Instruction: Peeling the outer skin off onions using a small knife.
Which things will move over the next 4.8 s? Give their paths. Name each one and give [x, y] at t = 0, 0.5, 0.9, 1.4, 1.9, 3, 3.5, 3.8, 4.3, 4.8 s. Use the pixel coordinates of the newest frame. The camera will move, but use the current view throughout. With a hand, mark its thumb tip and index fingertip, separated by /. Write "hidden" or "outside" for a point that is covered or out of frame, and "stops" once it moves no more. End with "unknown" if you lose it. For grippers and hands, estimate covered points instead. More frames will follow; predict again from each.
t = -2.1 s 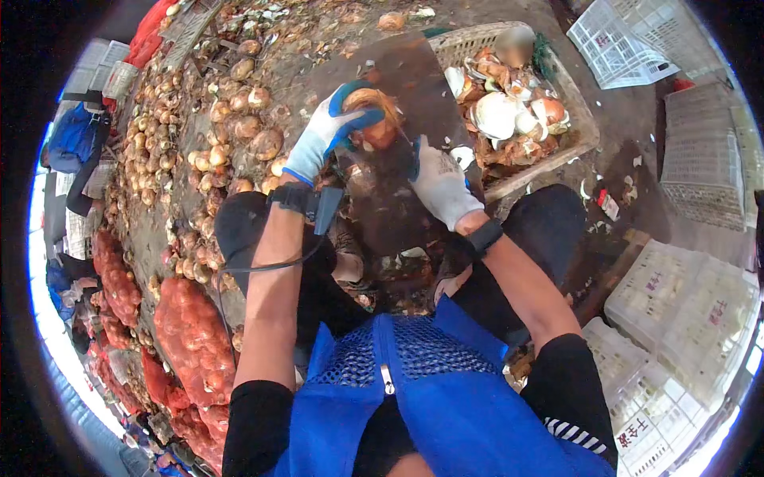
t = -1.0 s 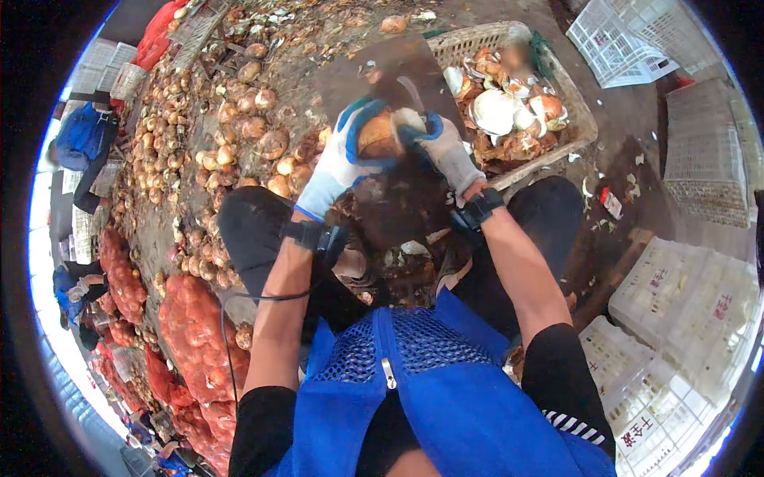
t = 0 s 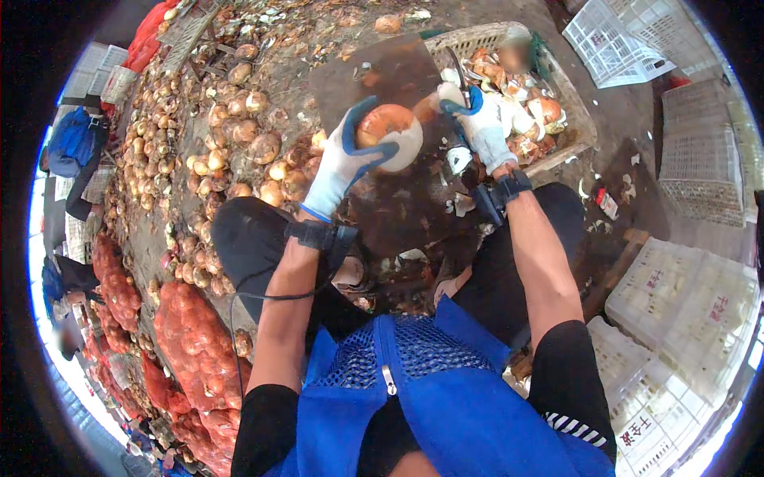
small curved knife: [463, 83] [431, 149] [432, 170] [429, 200] [430, 190] [442, 138] [434, 125] [444, 113] [406, 138] [420, 126]
large onion: [389, 136] [379, 162] [382, 180] [383, 179] [385, 178] [392, 176] [386, 172] [373, 172] [371, 174] [378, 172]
left hand: [393, 146]/[375, 102] [381, 197]/[366, 133] [390, 195]/[368, 159] [392, 193]/[368, 158] [396, 191]/[370, 163] [406, 202]/[381, 143] [400, 197]/[372, 151] [390, 198]/[350, 156] [381, 203]/[346, 161] [398, 201]/[364, 147]
right hand: [443, 98]/[449, 97] [414, 162]/[427, 153] [434, 205]/[438, 192] [434, 228]/[439, 212] [440, 227]/[445, 198] [423, 158]/[428, 164] [421, 143]/[429, 147] [437, 133]/[444, 128] [400, 153]/[406, 157] [414, 161]/[423, 151]

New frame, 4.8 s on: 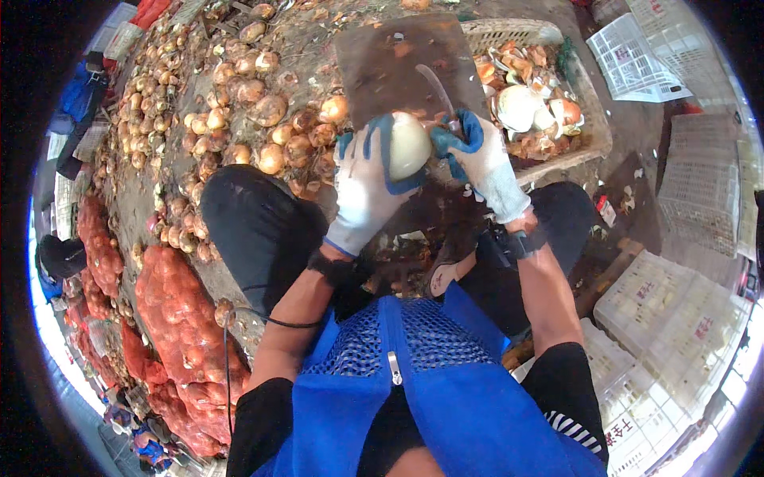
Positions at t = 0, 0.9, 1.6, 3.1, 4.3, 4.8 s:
small curved knife: [448, 105] [422, 111] [457, 102] [431, 158] [425, 168] [416, 161]
large onion: [400, 145] [388, 148] [395, 144] [387, 155] [371, 137] [368, 131]
strip of brown onion skin: hidden hidden [424, 125] [411, 98] stops
left hand: [415, 178]/[390, 117] [393, 184]/[373, 125] [407, 179]/[382, 113] [390, 187]/[370, 129] [386, 162]/[352, 119] [384, 155]/[350, 120]
right hand: [437, 139]/[447, 130] [417, 120]/[416, 108] [444, 130]/[450, 130] [436, 185]/[438, 181] [422, 199]/[429, 182] [421, 192]/[429, 175]

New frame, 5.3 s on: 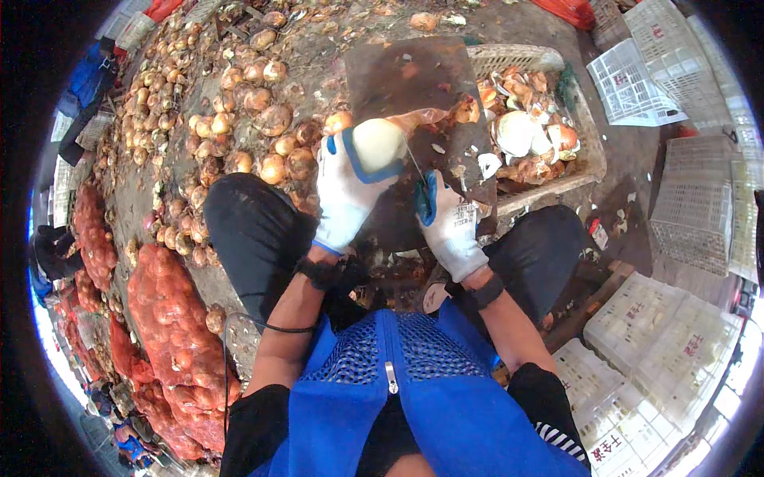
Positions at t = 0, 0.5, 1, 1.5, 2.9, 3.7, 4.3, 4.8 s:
small curved knife: [419, 171] [429, 164] [431, 166] [459, 151] [445, 168] [448, 169] [443, 180] [443, 177]
large onion: [376, 145] [384, 142] [387, 143] [397, 148] [403, 154] [408, 154] [402, 161] [391, 167]
left hand: [393, 166]/[358, 129] [396, 161]/[364, 127] [399, 163]/[368, 128] [405, 177]/[379, 127] [408, 190]/[391, 128] [410, 193]/[395, 131] [402, 198]/[390, 136] [399, 194]/[381, 143]
right hand: [418, 200]/[430, 182] [421, 193]/[431, 171] [431, 194]/[433, 177] [449, 178]/[454, 170] [438, 199]/[443, 189] [436, 197]/[439, 191] [439, 188]/[431, 184] [442, 188]/[434, 190]

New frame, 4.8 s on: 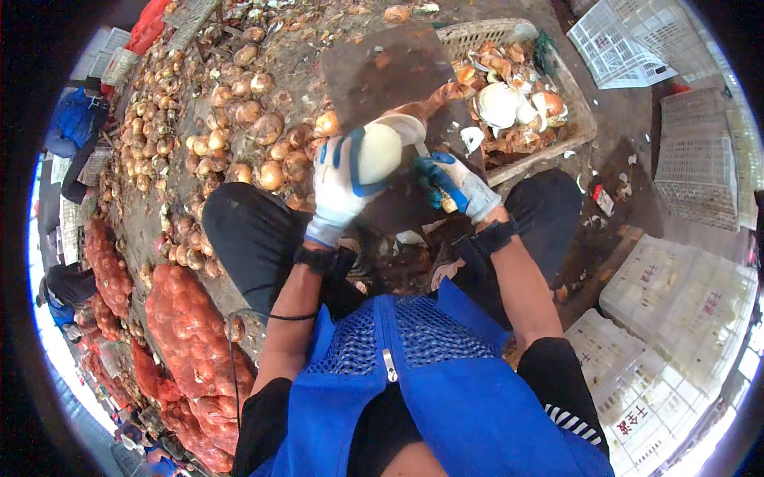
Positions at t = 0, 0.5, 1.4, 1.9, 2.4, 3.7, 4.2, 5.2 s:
small curved knife: [426, 156] [424, 145] [460, 118] [440, 130] [460, 115] [471, 138] [463, 119] [478, 129]
large onion: [374, 154] [327, 128] [391, 79] [410, 38] stops
large brown onion: [267, 129] [267, 129] [267, 129] [267, 129] [267, 129] [263, 132] [252, 80] [427, 127]
white onion end piece: [403, 129] [398, 120] [484, 129] stops
left hand: [386, 178]/[359, 133] [318, 140]/[312, 117] [383, 75]/[388, 69] [406, 24]/[399, 28] [227, 89]/[232, 90] [273, 130]/[251, 125] [251, 76]/[238, 70] [447, 169]/[435, 116]
right hand: [427, 167]/[419, 170] [424, 159]/[416, 164] [446, 144]/[449, 137] [437, 155]/[440, 143] [450, 150]/[454, 126] [456, 167]/[462, 156] [458, 147]/[469, 129] [468, 133]/[472, 118]

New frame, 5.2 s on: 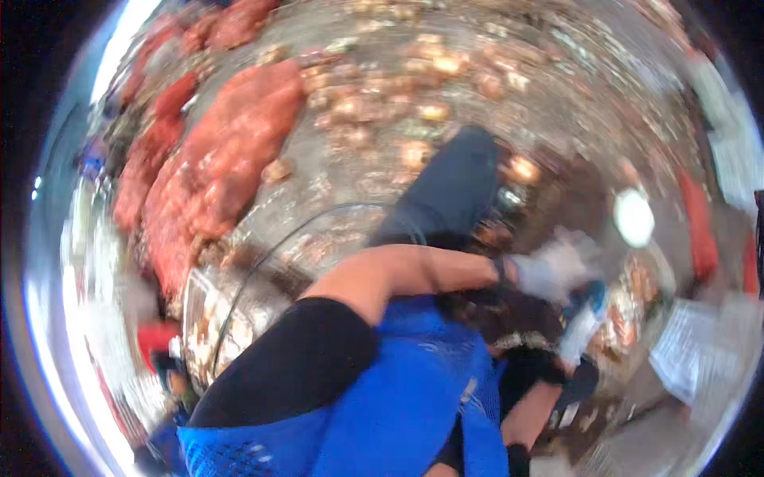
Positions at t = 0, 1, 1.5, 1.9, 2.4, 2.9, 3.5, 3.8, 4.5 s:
small curved knife: [591, 298] [562, 292] [567, 288] [563, 288] [564, 278] [561, 282] [556, 277] [555, 264] [565, 269]
large brown onion: [575, 262] [556, 244] [555, 237] [552, 237] [557, 237] [558, 242] [556, 244] [559, 228] [570, 233]
left hand: [568, 305]/[600, 275] [552, 271]/[578, 227] [555, 260]/[576, 219] [554, 258]/[574, 218] [561, 259]/[578, 216] [564, 263]/[578, 220] [559, 272]/[585, 229] [564, 245]/[577, 209] [568, 254]/[594, 219]
right hand: [586, 294]/[595, 287] [545, 307]/[551, 307] [550, 303]/[554, 297] [547, 304]/[555, 299] [543, 298]/[557, 289] [535, 298]/[549, 287] [539, 295]/[546, 290] [544, 279]/[551, 274] [548, 277]/[555, 272]

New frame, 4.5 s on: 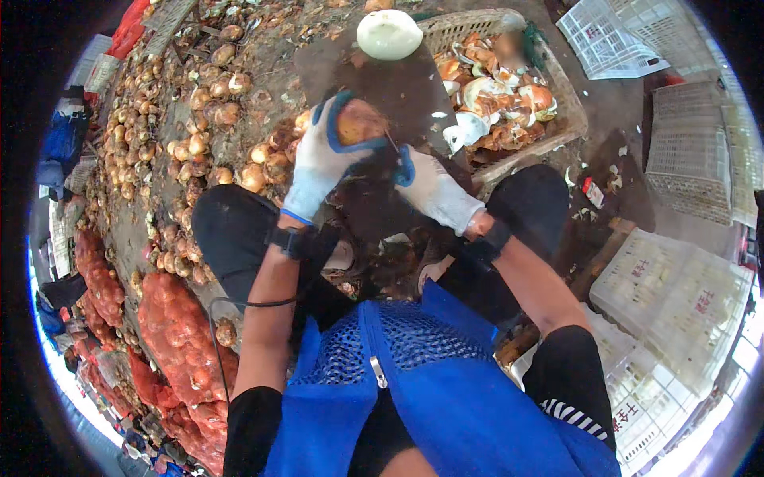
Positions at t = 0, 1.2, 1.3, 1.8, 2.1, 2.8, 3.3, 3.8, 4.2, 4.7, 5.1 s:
small curved knife: [395, 149] [386, 137] [384, 137] [379, 131] [383, 129] [398, 155] [400, 152] [422, 102] [403, 96] [415, 95] [420, 112]
large brown onion: [359, 125] [347, 115] [345, 115] [345, 105] [348, 101] [364, 129] [348, 125] [339, 145] [341, 146] [345, 144] [366, 143]
round onion end slice: hidden hidden hidden hidden hidden hidden [388, 113] [385, 123] [389, 127] [408, 115] hidden
left hand: [373, 143]/[348, 95] [353, 110]/[338, 90] [354, 110]/[335, 92] [351, 110]/[330, 75] [349, 103]/[333, 72] [381, 142]/[355, 96] [365, 132]/[347, 96] [351, 166]/[326, 113] [352, 172]/[329, 117] [354, 155]/[326, 116] [355, 169]/[360, 111]
right hand: [391, 175]/[393, 162] [379, 159]/[378, 162] [375, 162]/[372, 166] [373, 154]/[379, 142] [377, 152]/[386, 140] [397, 182]/[408, 159] [394, 171]/[390, 175] [400, 146]/[418, 120] [387, 131]/[398, 113] [406, 116]/[422, 104] [427, 147]/[434, 118]

